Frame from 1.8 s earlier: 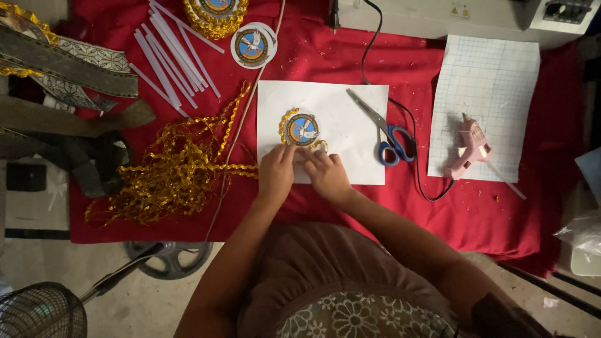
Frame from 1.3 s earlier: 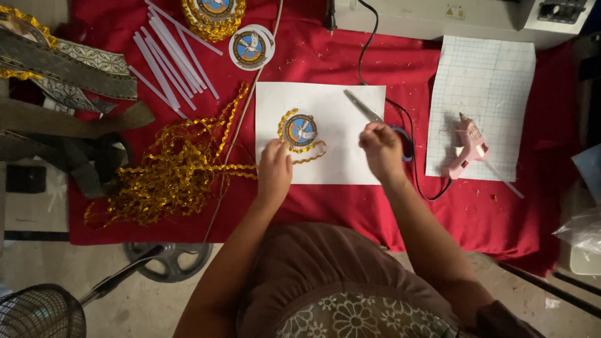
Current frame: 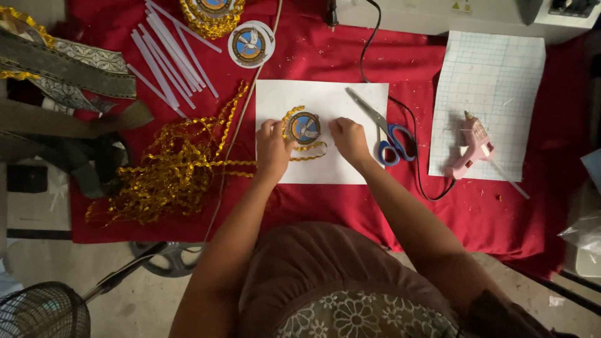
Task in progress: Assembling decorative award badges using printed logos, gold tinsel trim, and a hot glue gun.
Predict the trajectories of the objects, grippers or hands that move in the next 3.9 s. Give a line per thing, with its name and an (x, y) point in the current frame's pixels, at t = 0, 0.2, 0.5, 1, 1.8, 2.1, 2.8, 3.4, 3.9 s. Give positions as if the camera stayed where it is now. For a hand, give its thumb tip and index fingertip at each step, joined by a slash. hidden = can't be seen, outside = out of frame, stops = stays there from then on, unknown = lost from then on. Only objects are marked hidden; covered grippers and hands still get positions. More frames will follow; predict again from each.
gold tinsel trim strand: (314, 156) (314, 156) (314, 156) (314, 156) (311, 158) (310, 159) (281, 156) (265, 149) (262, 154)
left hand: (295, 143)/(282, 122) (295, 140)/(282, 121) (293, 135)/(280, 117) (285, 134)/(277, 121) (293, 158)/(293, 146) (293, 157)/(292, 152) (315, 164)/(314, 154) (297, 159)/(299, 151) (300, 156)/(300, 151)
right hand: (331, 123)/(333, 131) (322, 127)/(328, 127) (317, 136)/(317, 132) (320, 131)/(315, 132) (333, 118)/(331, 115) (320, 125)/(325, 123) (333, 136)/(332, 139) (321, 142)/(320, 141) (481, 162)/(481, 168)

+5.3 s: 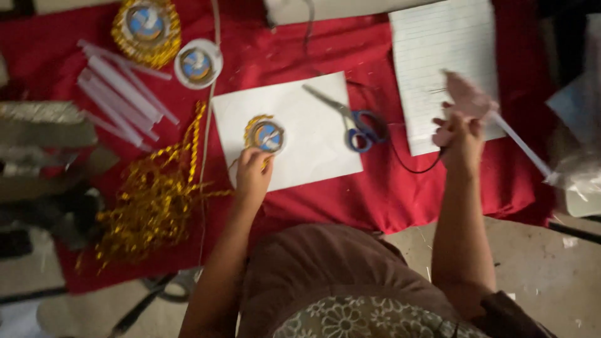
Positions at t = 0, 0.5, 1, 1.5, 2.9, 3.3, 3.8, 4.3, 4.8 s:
gold tinsel trim strand: (236, 166) (265, 160) stops
pink hot glue gun: (467, 101) (318, 147) (297, 149) (293, 150) (297, 146) (299, 144) (302, 140) (303, 137) (302, 134)
right hand: (452, 115)/(459, 103) (325, 153)/(324, 150) (304, 156)/(311, 154) (300, 156)/(310, 154) (305, 152)/(317, 150) (308, 149)/(318, 146) (311, 145)/(321, 143) (311, 142)/(322, 141) (311, 139)/(322, 136)

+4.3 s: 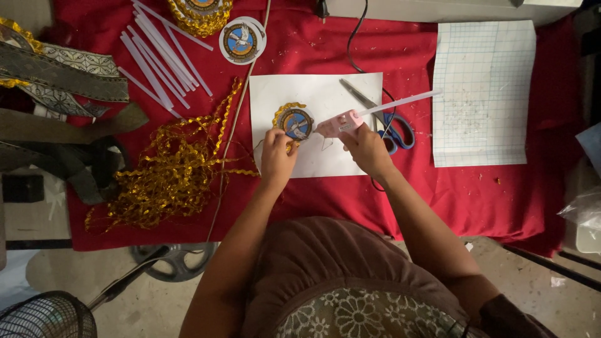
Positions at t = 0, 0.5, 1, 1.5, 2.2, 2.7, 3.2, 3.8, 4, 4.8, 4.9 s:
gold tinsel trim strand: (292, 147) (291, 147) (291, 148) (291, 148) (299, 148) (302, 142) (306, 143) (309, 146) (310, 147) (314, 149) (316, 148)
pink hot glue gun: (343, 125) (342, 122) (342, 119) (385, 105) (473, 127) (469, 136) stops
left hand: (295, 144)/(288, 141) (295, 144)/(288, 142) (295, 145)/(289, 141) (295, 144)/(289, 141) (305, 154)/(295, 149) (298, 162)/(296, 145) (300, 165)/(298, 142) (301, 169)/(302, 165) (323, 173)/(324, 169) (329, 186)/(326, 183) (341, 187)/(337, 185)
right hand: (342, 135)/(351, 136) (342, 132)/(352, 131) (340, 131)/(354, 125) (385, 116)/(379, 116) (448, 142)/(448, 143) (304, 149)/(311, 150) (314, 143)/(319, 144) (313, 149)/(319, 147) (315, 149)/(319, 146) (321, 155)/(318, 148) (322, 153)/(319, 148)

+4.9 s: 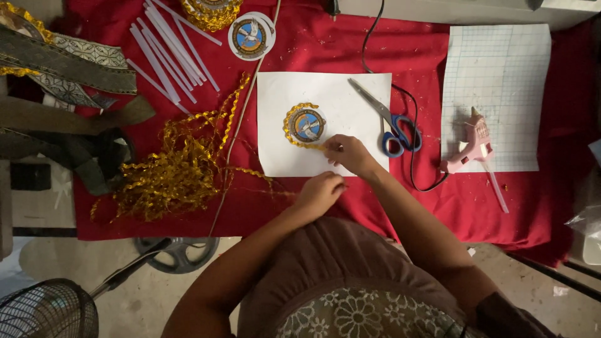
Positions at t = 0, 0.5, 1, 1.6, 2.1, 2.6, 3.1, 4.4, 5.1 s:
gold tinsel trim strand: (321, 148) (321, 143) (321, 139) (321, 139) (324, 138) (325, 134) stops
left hand: (345, 188)/(341, 186) (308, 160)/(308, 145) (311, 163)/(312, 146) (313, 160)/(314, 144) (314, 157)/(314, 148) (314, 153)/(316, 141) (318, 152)/(317, 145) (318, 148)/(322, 130) (319, 150)/(322, 135)
right hand: (327, 153)/(324, 148) (327, 145)/(331, 141) (325, 139)/(332, 135) (326, 139)/(332, 135) (328, 134)/(334, 131) (327, 134)/(335, 128) (328, 132)/(335, 126) (327, 125)/(331, 121) (330, 119)/(332, 116)

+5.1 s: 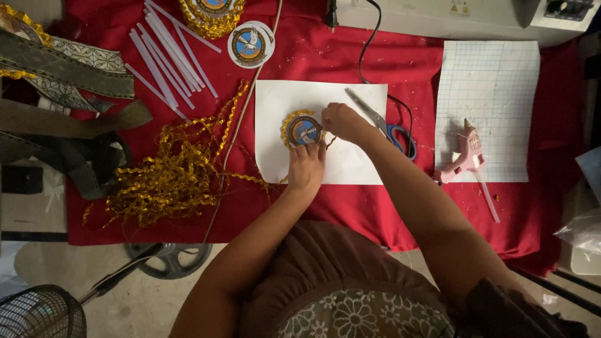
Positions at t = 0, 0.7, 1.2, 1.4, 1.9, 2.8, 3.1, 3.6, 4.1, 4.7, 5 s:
round blue dove logo badge: (303, 131) (304, 131) (303, 133) (300, 132) (302, 131) (304, 131) (307, 133) (290, 134) (291, 126) (291, 124) (299, 119)
gold tinsel trim strand: (325, 135) (326, 134) (323, 137) (320, 139) (322, 135) (326, 145) (324, 175) (324, 175) (324, 175) (334, 181) (342, 174)
pink hot glue gun: (468, 153) (468, 153) (468, 153) (468, 153) (468, 153) (468, 153) (468, 153) (468, 153) (468, 153) (464, 146) (483, 144)
left hand: (316, 155)/(319, 140) (316, 154)/(320, 140) (315, 158)/(319, 143) (311, 161)/(314, 144) (311, 163)/(311, 151) (284, 145)/(281, 136) (289, 133)/(282, 130) (284, 113)/(282, 103) (301, 134)/(301, 126) (301, 161)/(297, 157) (297, 158)/(302, 144)
right hand: (327, 125)/(329, 122) (325, 122)/(328, 119) (323, 123)/(325, 120) (326, 122)/(327, 120) (336, 153)/(330, 148) (329, 164)/(320, 147) (344, 147)/(345, 142) (337, 143)/(337, 134) (383, 147)/(380, 146) (451, 157)/(457, 163) (465, 158)/(480, 160)

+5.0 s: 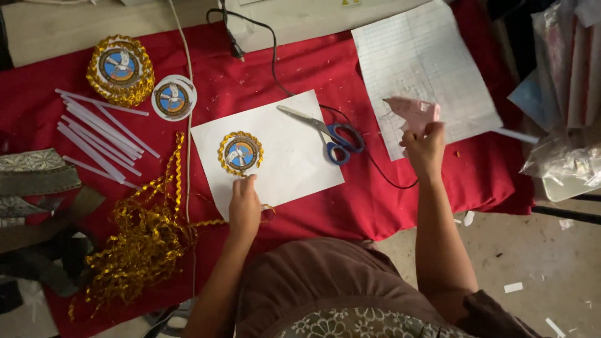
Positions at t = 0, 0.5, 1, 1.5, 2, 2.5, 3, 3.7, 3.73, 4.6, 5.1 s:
gold tinsel trim strand: (269, 208) (251, 217) (234, 223) (229, 218) stops
pink hot glue gun: (416, 114) (409, 101) (312, 149) (269, 163) (262, 165) (260, 164) (257, 164) (255, 165) (255, 165) (258, 164) (260, 163)
left hand: (253, 189)/(253, 175) (242, 183)/(239, 176) (241, 181)/(241, 170) (236, 178)/(238, 170) (246, 177)/(243, 175) stops
right hand: (408, 130)/(423, 127) (406, 114)/(406, 118) (325, 158)/(320, 158) (282, 168)/(288, 169) (274, 168)/(286, 173) (272, 167)/(283, 170) (270, 167)/(282, 169) (267, 167)/(280, 169) (267, 167)/(280, 170) (270, 167)/(282, 168) (272, 166)/(285, 169)

